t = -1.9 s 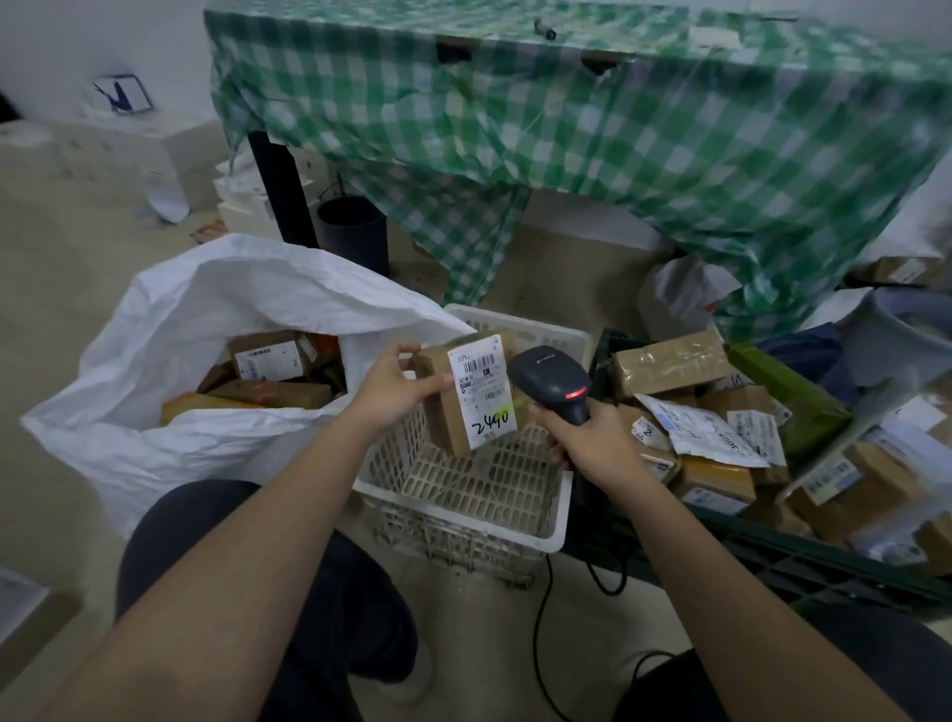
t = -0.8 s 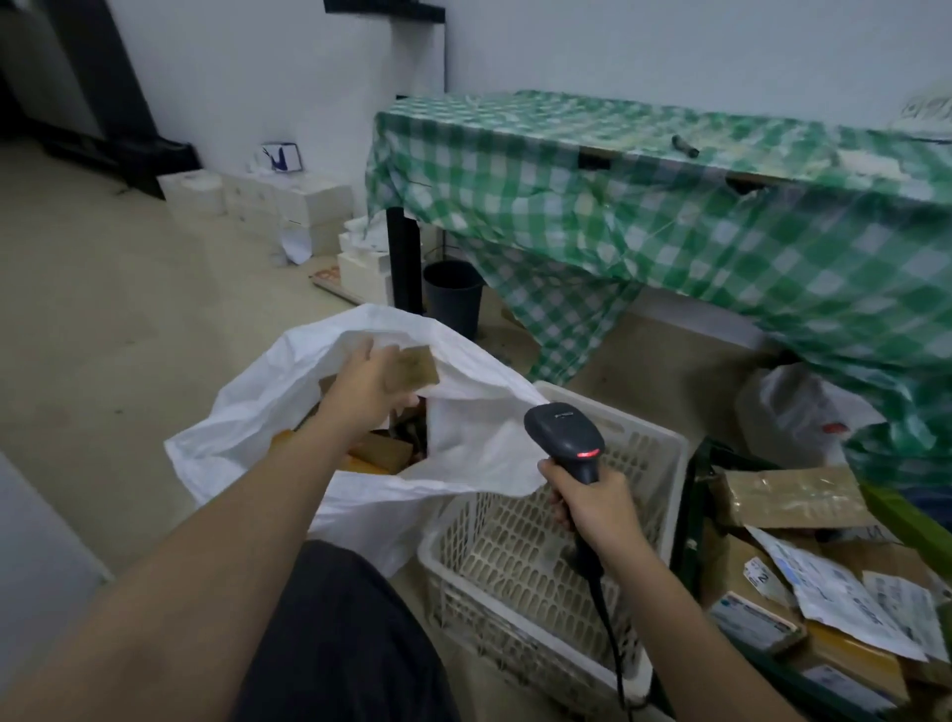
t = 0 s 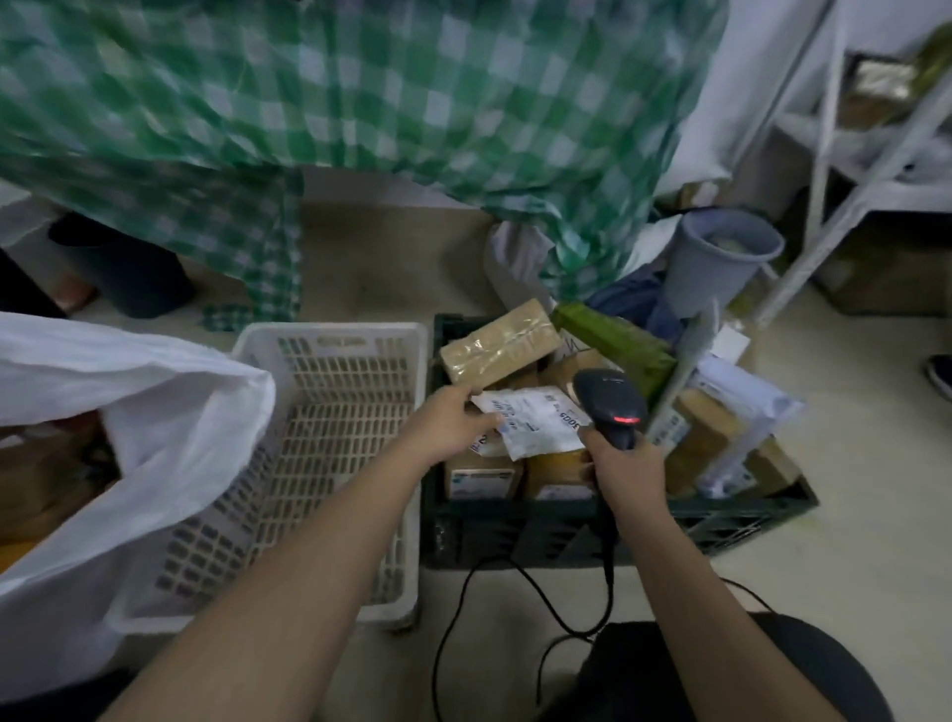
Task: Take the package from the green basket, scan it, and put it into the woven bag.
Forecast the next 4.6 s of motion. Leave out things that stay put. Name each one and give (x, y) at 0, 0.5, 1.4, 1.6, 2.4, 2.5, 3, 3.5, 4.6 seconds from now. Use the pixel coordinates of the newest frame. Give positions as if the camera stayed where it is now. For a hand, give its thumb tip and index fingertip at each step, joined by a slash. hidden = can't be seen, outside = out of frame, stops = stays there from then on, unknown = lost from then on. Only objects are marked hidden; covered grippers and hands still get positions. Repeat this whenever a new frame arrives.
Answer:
black barcode scanner: (610, 403) (599, 398) (386, 358) (343, 411) (223, 414) (201, 410) (354, 424) (579, 416) (411, 397)
white plastic mailer marked 3005: (533, 420) (525, 401) (302, 451) (264, 442) (102, 399) (4, 402) (81, 421) hidden (145, 456)
small cardboard box with orange-edged label: (482, 464) (482, 464) (482, 464) (482, 464) (482, 464) (482, 464) (482, 464) (488, 451) (275, 436)
left hand: (504, 415)/(488, 391) (497, 395)/(466, 343) (190, 417)/(168, 405) (156, 410)/(134, 402) outside outside (127, 425)/(121, 391) (487, 482)/(471, 412) (223, 410)/(225, 404)
right hand: (582, 430)/(592, 443) (575, 421)/(584, 433) (349, 403)/(372, 398) (328, 462)/(344, 476) (216, 473)/(229, 494) (194, 470)/(210, 487) (344, 472)/(352, 489) (559, 452)/(567, 458) (360, 430)/(389, 410)

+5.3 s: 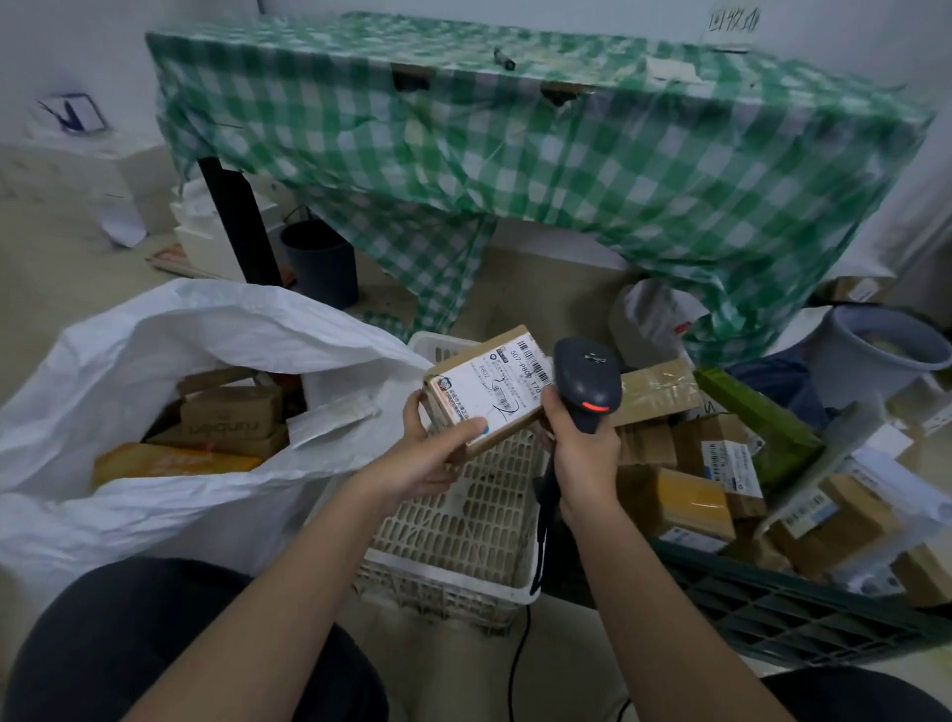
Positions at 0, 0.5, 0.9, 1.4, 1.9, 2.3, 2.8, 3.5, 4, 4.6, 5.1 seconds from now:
black barcode scanner: (586, 380) (587, 384) (564, 377) (530, 435) (490, 405) (444, 391) (714, 501) (773, 495) (577, 405) (569, 425) (538, 465)
small cardboard box with orange-edged label: (489, 390) (499, 433) (489, 435) (456, 410) (402, 398) (269, 415) (298, 433) stops
cardboard box with yellow tape: (683, 509) (683, 509) (683, 509) (683, 509) (683, 509) (683, 509) (683, 509) (680, 448) (500, 504) (483, 476) (453, 444)
left hand: (487, 424)/(436, 388) (473, 418)/(458, 436) (468, 447)/(442, 428) (455, 430)/(418, 409) (387, 413)/(350, 387) (273, 382)/(235, 330) (611, 462)/(600, 438) (685, 457)/(639, 397) (505, 452)/(493, 425) (461, 477)/(446, 459) (432, 456)/(417, 422)
right hand: (545, 388)/(564, 385) (547, 408)/(561, 399) (534, 406)/(542, 398) (517, 478)/(523, 497) (469, 445)/(476, 454) (427, 428)/(433, 435) (682, 523)/(685, 532) (730, 501)/(741, 500) (542, 438)/(549, 422) (535, 441)/(538, 442) (524, 505)/(536, 505)

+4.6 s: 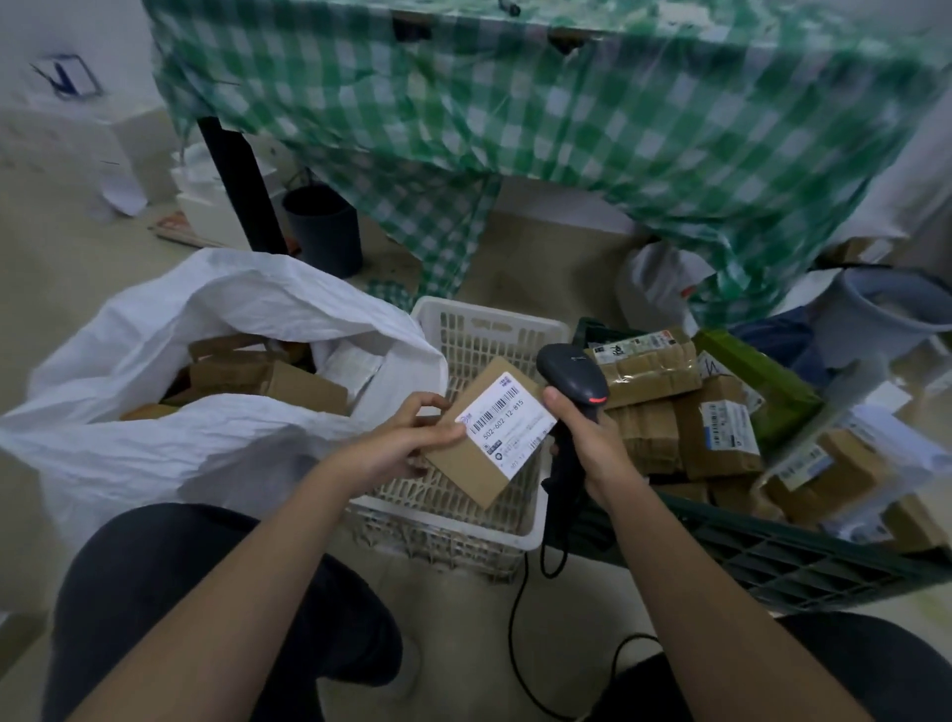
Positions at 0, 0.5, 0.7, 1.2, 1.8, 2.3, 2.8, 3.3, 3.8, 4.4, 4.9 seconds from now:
black barcode scanner: (573, 380) (543, 416) (540, 429) (532, 420) (431, 362) (603, 407) (725, 343) (727, 370) (687, 380) (645, 361) (589, 391)
cardboard box with yellow tape: (489, 430) (460, 402) (462, 407) (455, 403) (284, 324) (342, 359) stops
taped cardboard box marked 7936: (644, 368) (644, 368) (644, 368) (644, 368) (644, 368) (644, 368) (638, 367) (635, 366) (577, 356) (535, 414) (508, 389)
left hand: (469, 427)/(454, 412) (440, 409)/(426, 378) (444, 413)/(429, 380) (433, 412)/(419, 379) (274, 349)/(278, 315) (477, 358)/(475, 344) (614, 347)/(584, 352) (604, 344)/(591, 336) (546, 370)/(492, 321) (524, 419)/(505, 402) (500, 396)/(481, 385)
right hand: (540, 394)/(543, 397) (529, 454)/(541, 455) (531, 468)/(541, 475) (526, 462)/(534, 464) (414, 395)/(424, 398) (583, 432)/(590, 440) (698, 351)/(704, 358) (692, 371)/(704, 381) (648, 371)/(663, 376) (598, 377)/(618, 377) (566, 421)/(574, 426)

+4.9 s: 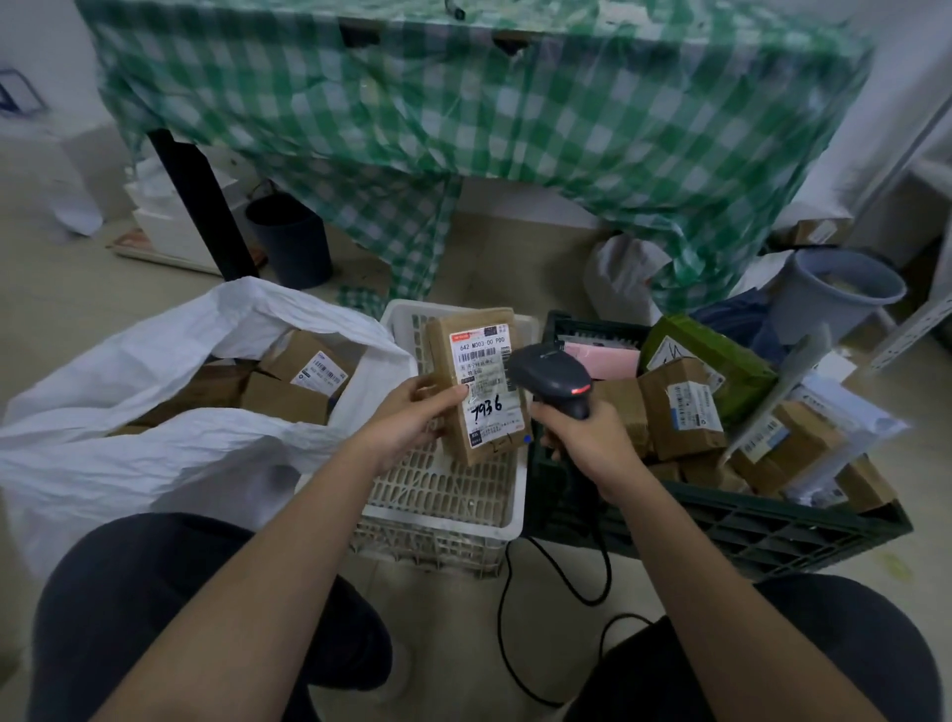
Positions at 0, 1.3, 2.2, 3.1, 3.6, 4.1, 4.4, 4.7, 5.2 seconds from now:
black barcode scanner: (550, 378) (386, 336) (371, 228) (611, 396) (693, 411) (675, 412) (707, 397) (698, 378) (613, 406)
taped cardboard box marked 7936: (479, 384) (278, 334) (259, 370) (253, 412) stops
larger taped cardboard box marked 5-3: (620, 412) (620, 412) (620, 412) (620, 412) (606, 406) (608, 411) (621, 410) (604, 385) (547, 420)
white woven bag: (201, 414) (201, 414) (234, 424) (230, 418) stops
left hand: (466, 390)/(449, 381) (261, 350)/(248, 311) (245, 356)/(233, 363) (490, 357)/(490, 341) (611, 435)/(597, 406) (619, 440)/(600, 375) (643, 417)/(612, 373) (605, 357)/(570, 353) (563, 387)/(510, 389)
right hand: (531, 409)/(538, 413) (375, 366)/(385, 372) (358, 267)/(367, 257) (592, 431)/(599, 434) (666, 434)/(672, 437) (651, 428)/(657, 434) (678, 413)/(686, 412) (663, 389)/(677, 389) (582, 422)/(594, 416)

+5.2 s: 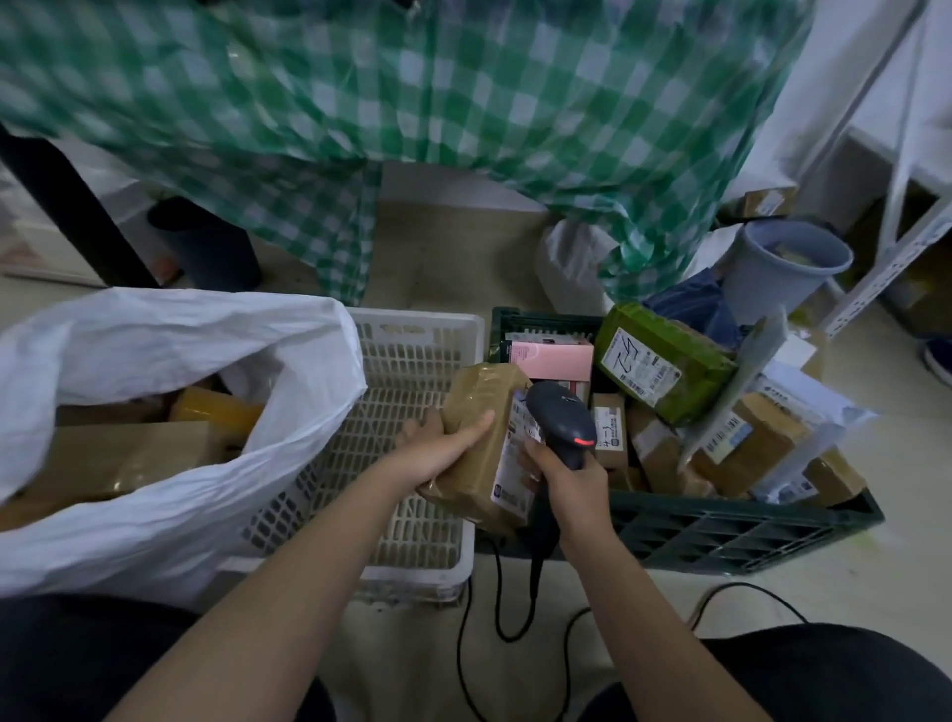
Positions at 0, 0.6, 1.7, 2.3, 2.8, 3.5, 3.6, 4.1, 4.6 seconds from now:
black barcode scanner: (561, 421) (555, 428) (497, 462) (359, 311) (322, 292) (361, 332) (416, 364) (627, 418) (612, 396)
larger taped cardboard box marked 5-3: (485, 447) (469, 435) (432, 425) (185, 342) (189, 371) (178, 384) stops
flat cardboard box with blue-marked wraparound label: (639, 389) (639, 389) (639, 389) (639, 389) (639, 389) (639, 389) (639, 389) (639, 389) (560, 454)
white woven bag: (164, 444) (164, 444) (164, 444) (33, 488) (71, 448) (150, 450) stops
left hand: (499, 408)/(446, 408) (450, 425)/(421, 402) (400, 450)/(384, 412) (113, 366)/(58, 302) (151, 386)/(155, 320) (182, 377)/(202, 350) (247, 380)/(259, 351) (512, 438)/(509, 426) (552, 456)/(531, 405)
right hand: (526, 445)/(540, 434) (525, 451)/(534, 449) (488, 515)/(491, 529) (331, 353)/(342, 350) (312, 337)/(315, 332) (347, 371)/(354, 373) (401, 405)/(406, 399) (607, 450)/(611, 451) (595, 420)/(594, 418)

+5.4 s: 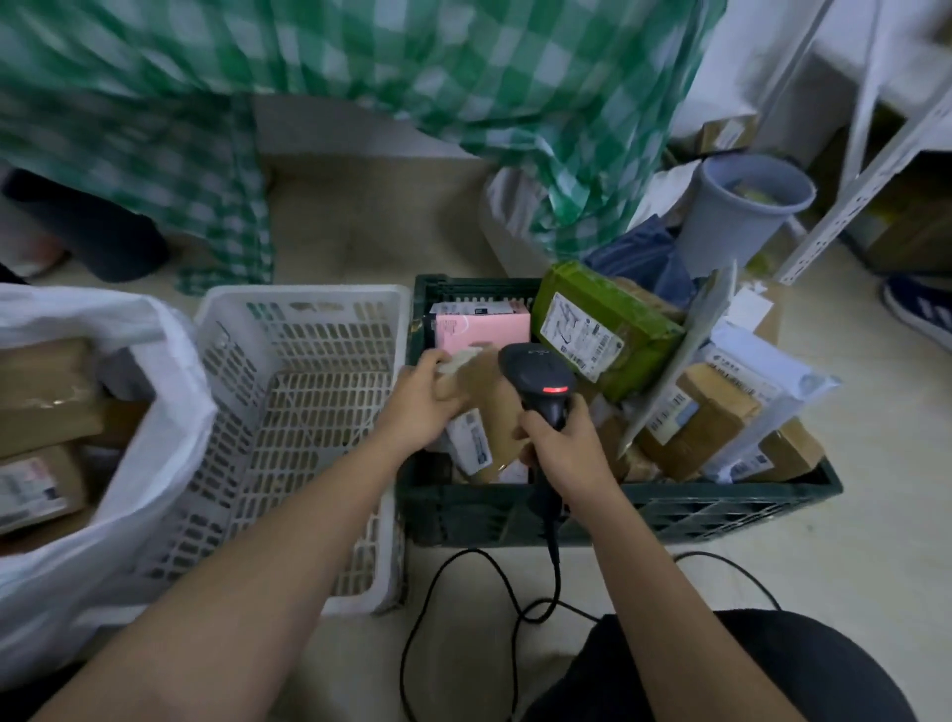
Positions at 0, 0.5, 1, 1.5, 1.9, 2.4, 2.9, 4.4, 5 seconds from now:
black barcode scanner: (537, 380) (440, 387) (301, 396) (368, 347) (256, 386) (390, 366) (329, 440) (186, 365) (548, 376)
flat cardboard box with blue-marked wraparound label: (482, 412) (303, 435) (194, 458) (213, 424) (190, 498) (260, 406) (197, 401) hidden hidden
left hand: (468, 395)/(456, 360) (229, 390)/(220, 369) (105, 403)/(113, 411) (138, 448)/(106, 372) (151, 459)/(166, 371) (224, 454)/(216, 388) (136, 423)/(131, 351) outside (425, 378)/(417, 344)
right hand: (520, 415)/(535, 398) (395, 440)/(433, 393) (246, 480)/(291, 426) (321, 399)/(352, 380) (231, 497)/(269, 420) (304, 431)/(355, 398) (330, 497)/(348, 489) (176, 424)/(206, 435) (531, 417)/(538, 428)

